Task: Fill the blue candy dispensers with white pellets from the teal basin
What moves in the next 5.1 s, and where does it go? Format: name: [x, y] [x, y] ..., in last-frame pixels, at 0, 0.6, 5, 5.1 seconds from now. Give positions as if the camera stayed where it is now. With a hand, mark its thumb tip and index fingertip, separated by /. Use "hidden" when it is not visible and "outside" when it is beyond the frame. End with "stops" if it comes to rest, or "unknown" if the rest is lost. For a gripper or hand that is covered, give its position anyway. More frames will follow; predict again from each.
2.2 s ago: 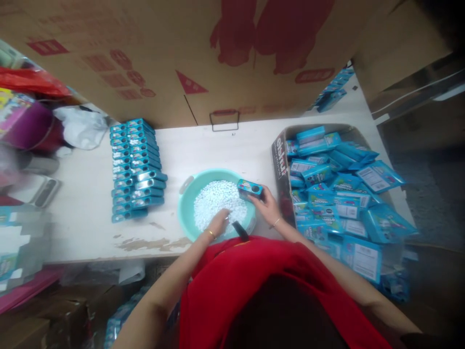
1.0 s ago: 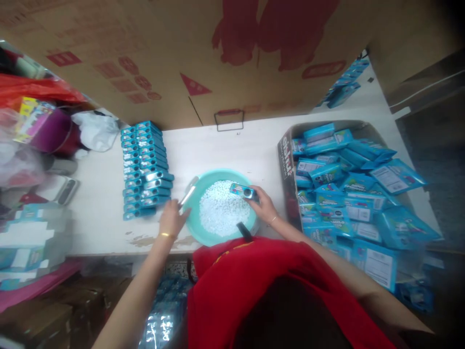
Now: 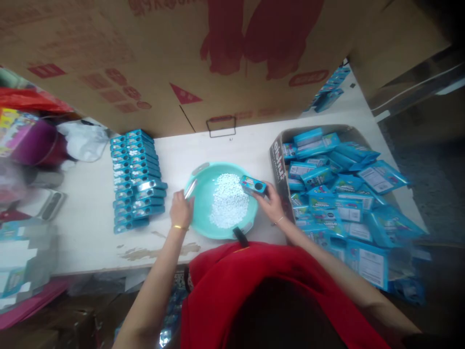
teal basin of white pellets: [221, 201] [220, 200] [227, 209] [223, 210]
narrow metal scoop: [190, 190] [224, 202] [208, 191] [213, 192]
blue candy dispenser: [254, 184] [253, 182] [243, 196] [243, 198]
left hand: [193, 197]/[188, 192] [220, 211]/[227, 206] [203, 201]/[207, 193] [204, 199]/[209, 194]
right hand: [254, 194]/[257, 184] [253, 191]/[256, 184] [244, 206]/[244, 195] [246, 206]/[246, 194]

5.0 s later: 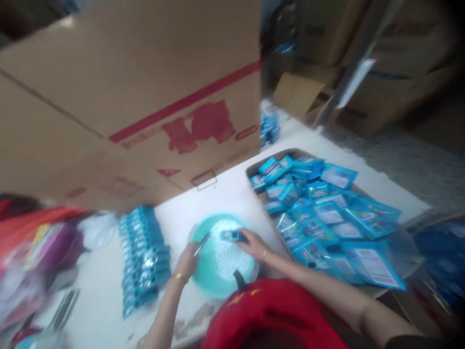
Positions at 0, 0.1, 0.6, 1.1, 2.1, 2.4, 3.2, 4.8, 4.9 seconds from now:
narrow metal scoop: [202, 243] [209, 242] [238, 263] [213, 256] [242, 263] [224, 265] [214, 254] [219, 236] [224, 236]
blue candy dispenser: [232, 237] [233, 239] [236, 229] [229, 243] [235, 233] [234, 235] [228, 255] hidden hidden
blue candy dispenser: [328, 214] [328, 214] [328, 214] [328, 214] [328, 214] [328, 214] [328, 214] [304, 202] [290, 205]
left hand: [199, 254]/[202, 246] [202, 253]/[207, 246] [235, 270]/[237, 263] [207, 267]/[211, 261] [239, 267]/[241, 264] [221, 273]/[221, 269] [216, 275]/[213, 259] [215, 247]/[217, 243] [218, 248]/[220, 244]
right hand: [235, 246]/[233, 235] [237, 246]/[235, 234] [235, 236]/[236, 227] [236, 248]/[229, 239] [236, 240]/[237, 230] [236, 242]/[235, 230] [232, 262]/[226, 251] [308, 202]/[317, 186] [297, 203]/[300, 194]

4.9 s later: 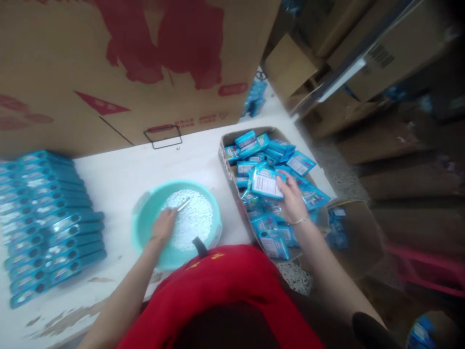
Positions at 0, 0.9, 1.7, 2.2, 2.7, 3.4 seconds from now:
narrow metal scoop: [182, 206] [185, 228] [178, 231] [177, 224] [190, 228] [170, 228]
blue candy dispenser: [267, 182] [212, 226] [194, 224] [194, 218] [202, 193] [194, 213]
left hand: [173, 218]/[176, 214] [181, 236]/[181, 230] [168, 242]/[177, 238] [161, 233]/[169, 227] [183, 236]/[191, 232] [159, 241]/[166, 230]
right hand: [276, 181]/[278, 173] [218, 239]/[210, 221] [204, 230]/[193, 218] [204, 223]/[196, 212] [202, 195]/[204, 190] [203, 218]/[196, 206]

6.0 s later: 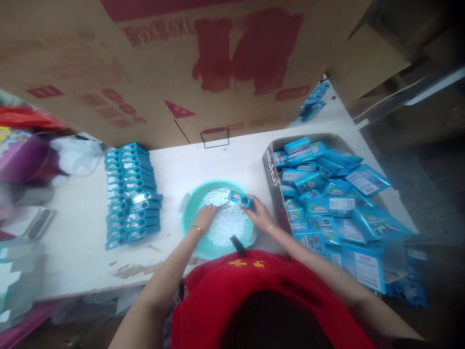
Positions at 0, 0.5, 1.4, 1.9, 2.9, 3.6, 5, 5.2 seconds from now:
narrow metal scoop: [222, 206] [230, 226] [210, 199] [231, 228] [224, 221] [145, 236] [193, 175] [213, 202]
blue candy dispenser: [240, 201] [243, 197] [234, 206] [241, 197] [229, 212] [153, 241] [152, 149] [152, 149]
left hand: [213, 213]/[217, 211] [222, 234]/[226, 229] [201, 209]/[205, 205] [224, 235]/[231, 232] [211, 229]/[214, 228] [147, 251]/[143, 245] [187, 180]/[189, 180] [208, 208]/[208, 204]
right hand: [245, 207]/[245, 196] [245, 206]/[246, 195] [242, 213]/[237, 202] [242, 206]/[242, 194] [235, 221]/[231, 210] [227, 233]/[223, 220] [298, 149]/[309, 147] [301, 158]/[313, 147]

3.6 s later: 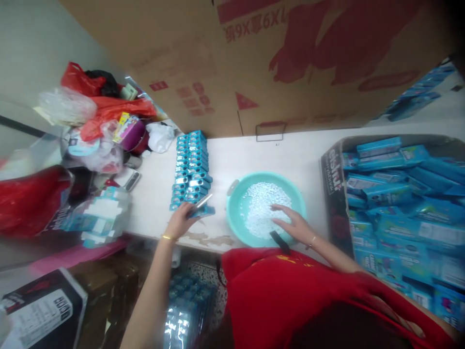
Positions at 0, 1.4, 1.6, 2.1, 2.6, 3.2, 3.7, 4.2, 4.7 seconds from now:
teal basin of white pellets: [266, 210] [266, 210] [266, 210] [266, 210] [266, 210] [274, 212] [253, 189] [269, 189] [271, 186]
narrow metal scoop: [201, 203] [246, 160] [259, 190] [271, 205] [261, 204] [238, 201] [224, 174] [250, 171] [269, 198]
blue candy dispenser: [201, 211] [211, 135] stops
blue candy dispenser: [392, 159] [383, 151] [386, 152] [330, 240] [325, 215] [321, 212] [299, 190] [314, 197] [319, 198]
left hand: [201, 215]/[199, 210] [240, 164]/[242, 165] [254, 194]/[253, 191] [262, 211]/[268, 207] [251, 209]/[253, 208] [241, 211]/[237, 211] [224, 187]/[220, 183] [246, 179]/[244, 171] [261, 203]/[270, 201]
right hand: [274, 219]/[271, 207] [379, 148]/[396, 149] [384, 157]/[409, 146] [350, 217]/[330, 214] [324, 210]/[316, 201] [323, 202]/[317, 197] [301, 186]/[295, 182] [313, 186]/[306, 185] [316, 192]/[316, 187]

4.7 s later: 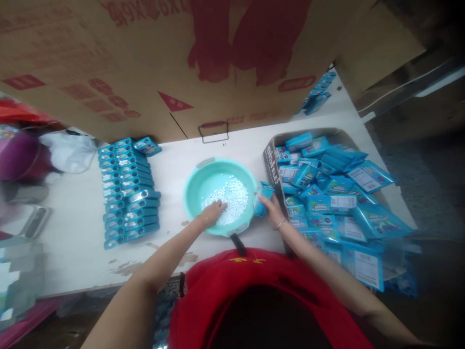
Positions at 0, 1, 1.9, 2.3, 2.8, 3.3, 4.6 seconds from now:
blue candy dispenser: [264, 199] [233, 207] [245, 195] [243, 197] [232, 205] [244, 197] [233, 204]
left hand: [218, 212]/[227, 207] [211, 205]/[215, 199] [226, 217]/[231, 215] [206, 210]/[210, 203] [213, 206]/[214, 209] [216, 205]/[219, 205] [214, 207]/[218, 207]
right hand: [260, 197]/[260, 189] [234, 216]/[233, 194] [239, 206]/[249, 183] [238, 208]/[246, 184] [233, 214]/[232, 193] [239, 208]/[248, 185] [234, 214]/[235, 192]

